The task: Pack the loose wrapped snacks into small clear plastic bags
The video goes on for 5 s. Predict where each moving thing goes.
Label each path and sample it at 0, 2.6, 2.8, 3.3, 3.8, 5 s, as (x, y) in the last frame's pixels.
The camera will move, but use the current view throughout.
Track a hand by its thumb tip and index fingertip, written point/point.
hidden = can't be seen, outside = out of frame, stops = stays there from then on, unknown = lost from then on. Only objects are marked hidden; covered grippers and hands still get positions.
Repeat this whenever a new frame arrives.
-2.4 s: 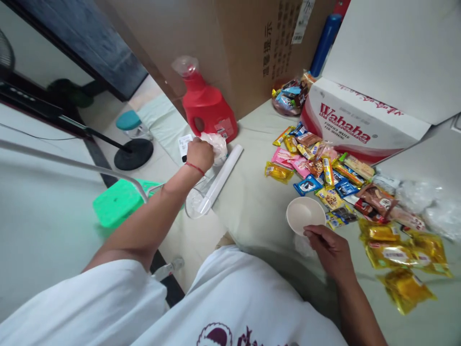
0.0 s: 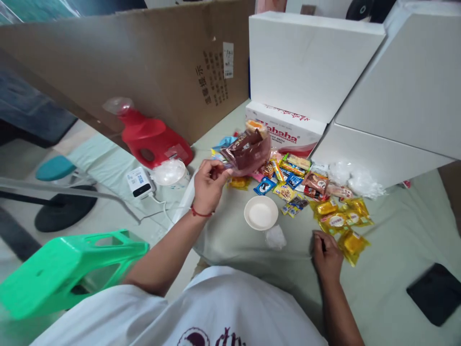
translucent pink plastic bowl: (249, 156) (427, 201) stops
bunch of brown and blue wrapped snacks: (242, 146) (282, 170) stops
clear plastic bag: (275, 237) (294, 234) (278, 235) (284, 229) (280, 240) (302, 240)
left hand: (232, 169)/(225, 169) (215, 202)/(208, 198) (261, 238)/(254, 233) (265, 224)/(260, 224) (263, 228)/(258, 227) (270, 236)/(263, 224)
right hand: (317, 237)/(314, 233) (296, 239)/(295, 237) (281, 241)/(281, 239) (306, 244)/(306, 245) (292, 234)/(291, 235) (316, 249)/(319, 249)

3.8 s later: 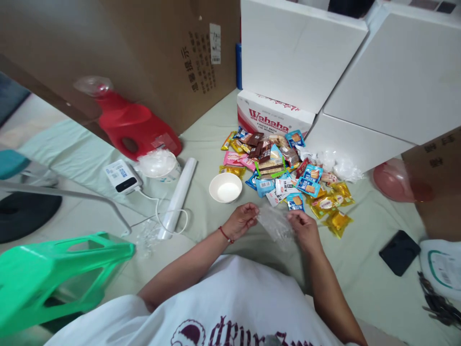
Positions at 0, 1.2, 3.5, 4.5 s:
clear plastic bag: (275, 223) (295, 221) (288, 227) (274, 218)
left hand: (261, 211)/(255, 212) (268, 218)/(260, 209) (253, 212)/(257, 215) (247, 207)/(250, 211)
right hand: (287, 215)/(286, 217) (309, 226)/(311, 226) unknown

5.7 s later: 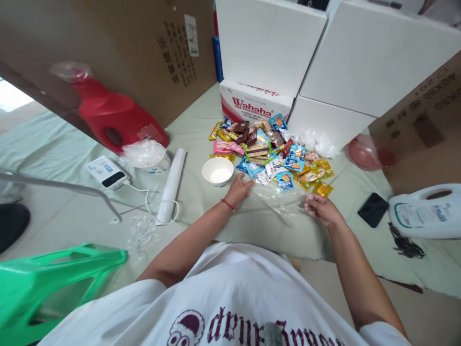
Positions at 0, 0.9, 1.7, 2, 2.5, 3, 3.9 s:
clear plastic bag: (279, 202) (277, 209) (288, 213) (288, 219) stops
white snack packet: (266, 175) (266, 175) (266, 175) (266, 175) (266, 175) (266, 177) (292, 198)
left hand: (253, 178)/(247, 176) (243, 211)/(236, 216) (267, 208)/(269, 194) (263, 212)/(267, 196) (263, 211)/(266, 196) stops
right hand: (305, 199)/(309, 200) (306, 206)/(310, 208) (289, 240)/(282, 224) (298, 205)/(292, 204) (279, 174)/(270, 169) (274, 173)/(262, 169) (295, 193)/(281, 182)

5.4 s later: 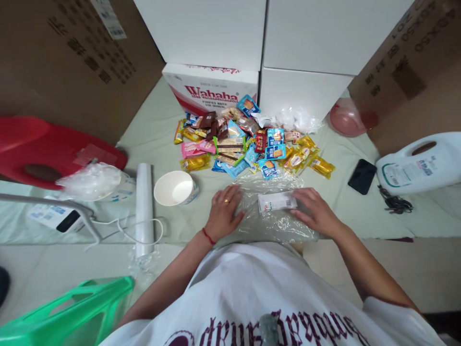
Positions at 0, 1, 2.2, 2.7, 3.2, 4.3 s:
clear plastic bag: (272, 215) (270, 192) (272, 200) (270, 200) (278, 200) (338, 164)
white snack packet: (277, 202) (277, 201) (275, 200) (270, 200) (277, 201) (338, 165)
left hand: (241, 214)/(244, 195) (230, 187)/(231, 187) (219, 193)/(230, 188) (259, 201)/(254, 208) (268, 200)/(259, 189) (244, 205)/(248, 203)
right hand: (291, 215)/(285, 198) (297, 174)/(297, 176) (283, 219)/(273, 210) (276, 217)/(267, 208) (290, 197)/(293, 189) (342, 159)/(342, 158)

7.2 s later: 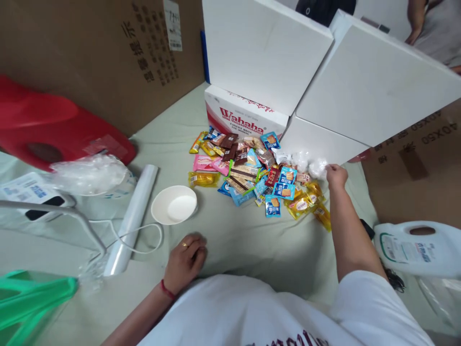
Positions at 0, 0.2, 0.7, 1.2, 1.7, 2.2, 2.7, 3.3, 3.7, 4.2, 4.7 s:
clear plastic bag: (319, 169) (323, 171) (299, 189) (270, 210) (260, 210) (262, 208) (252, 210) (243, 211) (245, 215) (256, 211) (257, 214)
left hand: (202, 246)/(207, 246) (210, 237)/(213, 240) (290, 188)/(283, 188) (278, 204)/(274, 203) (257, 207)/(248, 206) (249, 209)/(246, 212) (243, 208)/(239, 212) (237, 209)/(229, 215) (239, 212)/(232, 218) (241, 217)/(236, 221) (255, 222)/(248, 228)
right hand: (327, 165)/(326, 167) (332, 168)/(331, 168) (301, 200)/(302, 201) (292, 213)/(290, 216) (265, 212)/(267, 215) (277, 213)/(279, 217) (270, 212)/(271, 211) (264, 216)/(266, 213) (257, 218)/(258, 215) (276, 210)/(277, 210) (278, 208)/(276, 210)

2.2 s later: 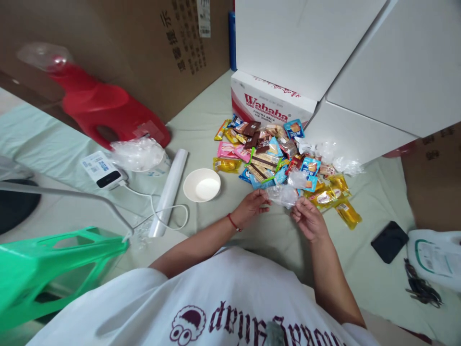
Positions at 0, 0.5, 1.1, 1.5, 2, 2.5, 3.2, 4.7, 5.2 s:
clear plastic bag: (282, 196) (271, 197) (262, 197) (264, 201) (275, 199) (276, 202) (273, 207) (286, 213) (285, 218)
left hand: (269, 195)/(265, 199) (263, 194)/(258, 198) (257, 195)/(249, 200) (258, 198)/(251, 203) (260, 203)/(255, 206) (273, 209)/(266, 214) (266, 208)/(257, 196) (255, 205)/(250, 207) (263, 224)/(270, 209)
right hand: (297, 202)/(299, 207) (289, 201)/(289, 201) (283, 205)/(285, 202) (275, 205)/(277, 202) (295, 200)/(296, 201) (298, 198)/(295, 200) (288, 205)/(288, 209) (312, 204)/(311, 203) (302, 212)/(300, 215)

